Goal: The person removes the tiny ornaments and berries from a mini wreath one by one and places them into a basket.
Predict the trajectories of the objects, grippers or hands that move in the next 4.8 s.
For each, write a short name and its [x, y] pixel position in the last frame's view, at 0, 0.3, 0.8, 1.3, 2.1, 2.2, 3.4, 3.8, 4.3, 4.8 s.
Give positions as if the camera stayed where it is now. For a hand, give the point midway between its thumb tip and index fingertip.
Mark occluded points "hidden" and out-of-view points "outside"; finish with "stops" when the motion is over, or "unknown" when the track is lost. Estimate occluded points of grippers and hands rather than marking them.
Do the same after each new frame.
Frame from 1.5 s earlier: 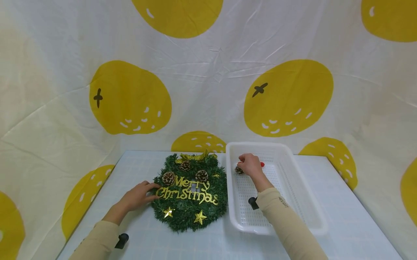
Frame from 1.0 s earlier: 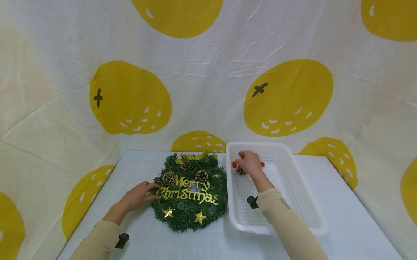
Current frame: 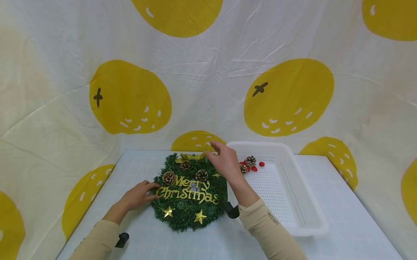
white-tipped pine cone: [202, 176] [202, 176] [202, 176] [202, 176] [199, 176] [199, 176] [201, 172] [199, 170] [197, 164] [206, 148]
right hand: [207, 148] [199, 152] [194, 162] [193, 170] [196, 176] [197, 176] [199, 171] [196, 167] [193, 160] [202, 145]

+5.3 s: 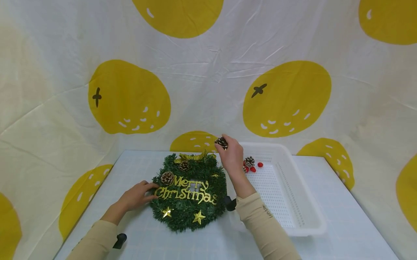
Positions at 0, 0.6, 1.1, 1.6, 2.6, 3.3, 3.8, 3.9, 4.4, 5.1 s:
white-tipped pine cone: [222, 143] [236, 144] [240, 150] [239, 155] [237, 160] stops
right hand: [218, 139] [234, 140] [238, 148] [237, 154] [236, 157] [230, 145] [214, 141] [210, 141] [193, 150] [174, 163]

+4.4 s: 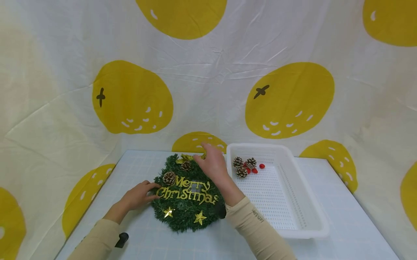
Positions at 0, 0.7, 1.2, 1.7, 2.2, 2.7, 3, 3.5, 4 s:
right hand: [195, 150] [176, 163] [172, 170] [167, 177] [164, 179] [163, 180] [164, 181] stops

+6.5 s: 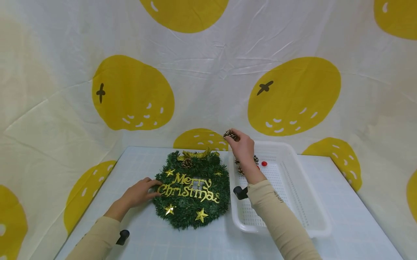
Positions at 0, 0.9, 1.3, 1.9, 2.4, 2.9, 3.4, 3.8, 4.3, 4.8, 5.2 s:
white-tipped pine cone: [231, 134] [250, 148] [248, 152] [253, 164] [258, 178] stops
right hand: [228, 133] [248, 146] [247, 151] [248, 150] [235, 140] [211, 138] [193, 147] [185, 153] [183, 158] [182, 160] [182, 162]

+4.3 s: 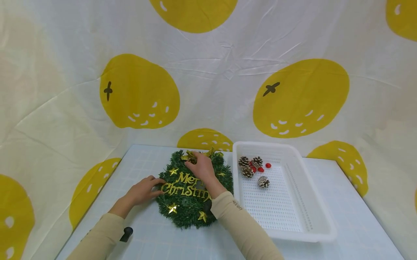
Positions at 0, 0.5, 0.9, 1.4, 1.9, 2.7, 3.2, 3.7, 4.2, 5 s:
white-tipped pine cone: [192, 160] [190, 162] [191, 162] [190, 162] [190, 163] [190, 162] [191, 161] [191, 158] [198, 152] [219, 139]
right hand: [187, 158] [187, 160] [186, 161] [187, 161] [189, 161] [190, 161] [190, 161] [188, 158] [192, 150] [215, 138]

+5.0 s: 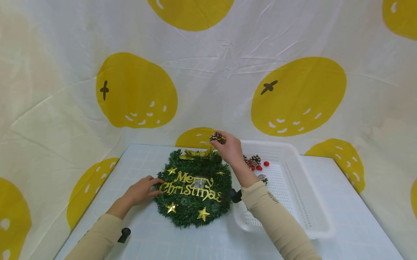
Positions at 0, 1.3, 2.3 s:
white-tipped pine cone: [218, 138] [264, 151] [271, 179]
right hand: [213, 137] [265, 150] [271, 157]

